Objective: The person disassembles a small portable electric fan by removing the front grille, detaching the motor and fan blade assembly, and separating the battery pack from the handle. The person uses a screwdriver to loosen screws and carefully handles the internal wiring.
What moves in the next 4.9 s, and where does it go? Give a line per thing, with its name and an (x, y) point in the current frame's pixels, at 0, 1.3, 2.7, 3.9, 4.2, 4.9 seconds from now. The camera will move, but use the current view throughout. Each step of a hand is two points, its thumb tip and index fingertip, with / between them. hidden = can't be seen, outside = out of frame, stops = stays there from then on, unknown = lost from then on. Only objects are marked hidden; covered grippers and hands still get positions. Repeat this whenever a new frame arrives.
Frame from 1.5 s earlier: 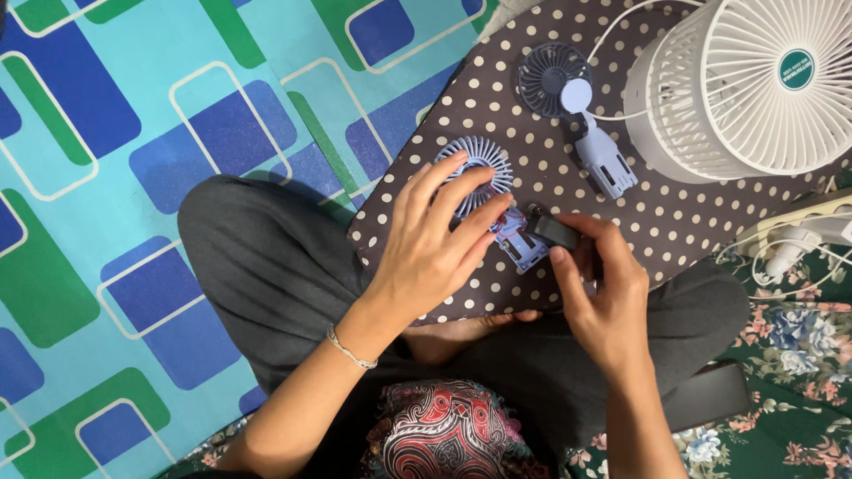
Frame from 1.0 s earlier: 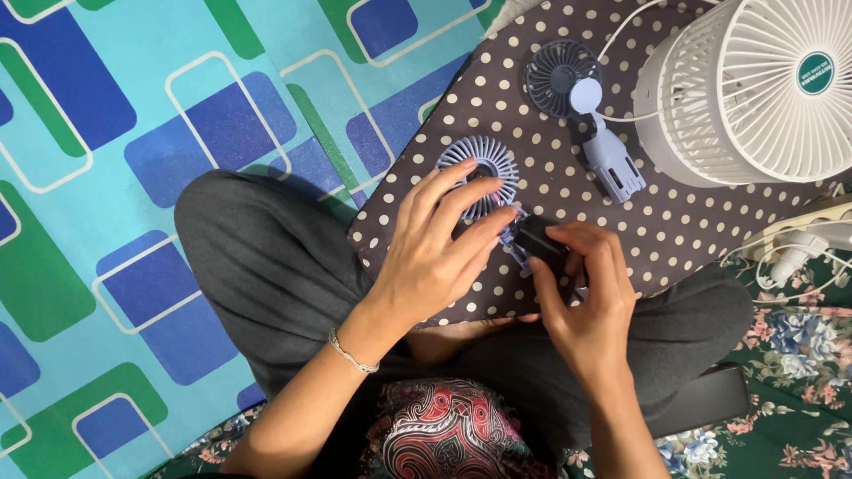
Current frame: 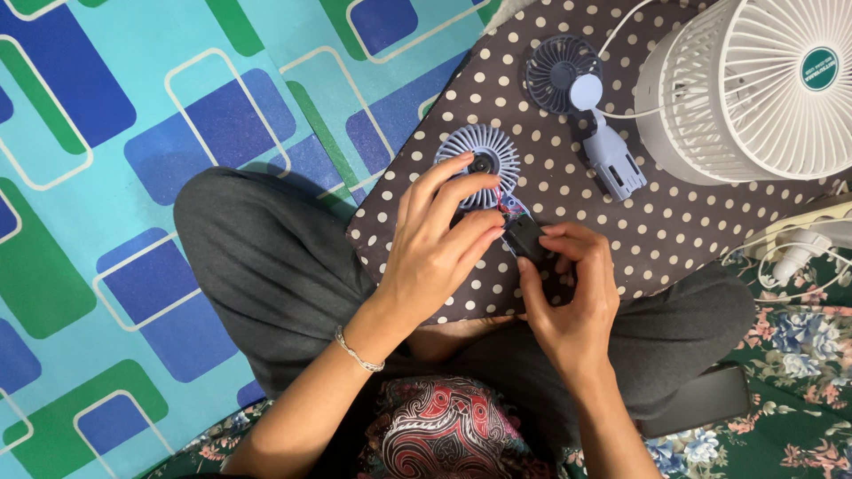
light blue mini fan body with open handle: (490, 184) (490, 183) (490, 178) (495, 172) (499, 174) (503, 172)
left hand: (500, 235)/(495, 224) (487, 236)/(489, 221) (495, 222)/(489, 212) (502, 214)/(495, 213) (503, 222)/(499, 217) (501, 220)/(497, 207)

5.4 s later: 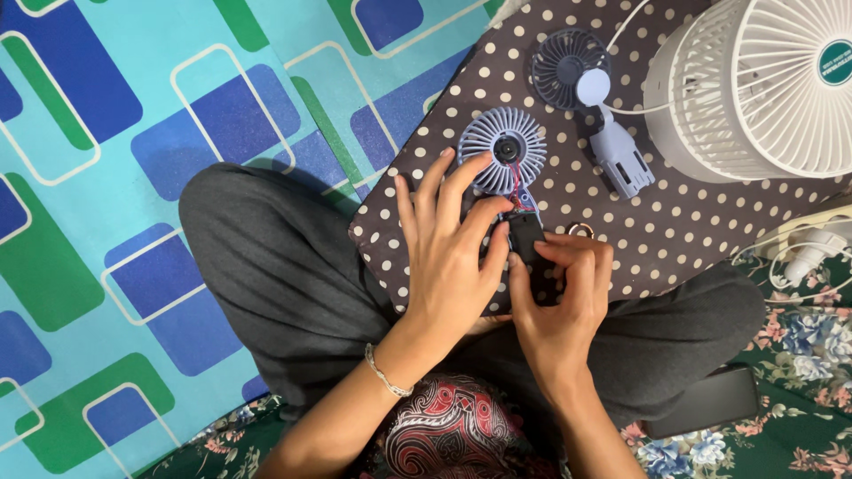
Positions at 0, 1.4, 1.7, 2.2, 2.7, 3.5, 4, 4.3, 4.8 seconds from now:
left hand: (504, 226)/(504, 209) (503, 215)/(498, 200) (503, 215)/(498, 200) (501, 215)/(500, 198) (503, 214)/(503, 202) (504, 215)/(501, 212) (493, 236)/(503, 213) (486, 242)/(505, 211) (506, 252)/(495, 209)
right hand: (517, 259)/(546, 250) (519, 254)/(547, 248) (520, 253)/(548, 256) (518, 254)/(540, 237) (519, 250)/(535, 229) (518, 248)/(538, 228) (521, 253)/(537, 228) (557, 243)/(571, 221) (528, 255)/(540, 238)

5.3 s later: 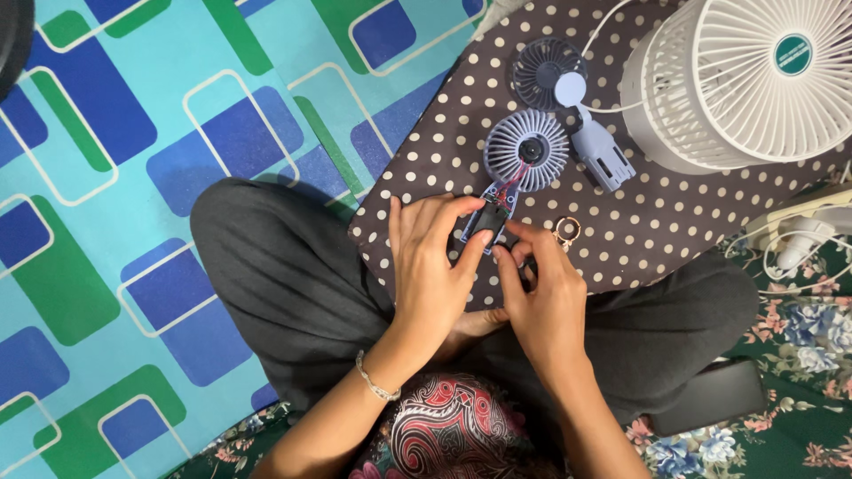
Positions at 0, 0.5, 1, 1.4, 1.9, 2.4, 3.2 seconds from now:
light blue mini fan body with open handle: (513, 176) (513, 173) (516, 163) (508, 168) (481, 200) stops
black battery pack: (489, 221) (489, 219) (494, 211) (487, 211) (498, 248) stops
light blue fan handle cover: (596, 146) (596, 146) (596, 146) (596, 146) (596, 146) (579, 124) (532, 246)
small black-handled screwdriver: hidden hidden hidden (605, 207) (625, 204) (631, 229) (631, 229)
left hand: (488, 233)/(478, 203) (487, 260)/(482, 222) (485, 255)/(474, 202) (499, 231)/(468, 173) (495, 292)/(452, 220) (472, 215)/(457, 122) (475, 231)/(456, 148)
right hand: (500, 250)/(513, 226) (508, 256)/(519, 212) (547, 248)/(559, 213) (600, 206)/(612, 189) (608, 184)/(630, 160) (564, 146)/(586, 104) (517, 260)/(544, 233)

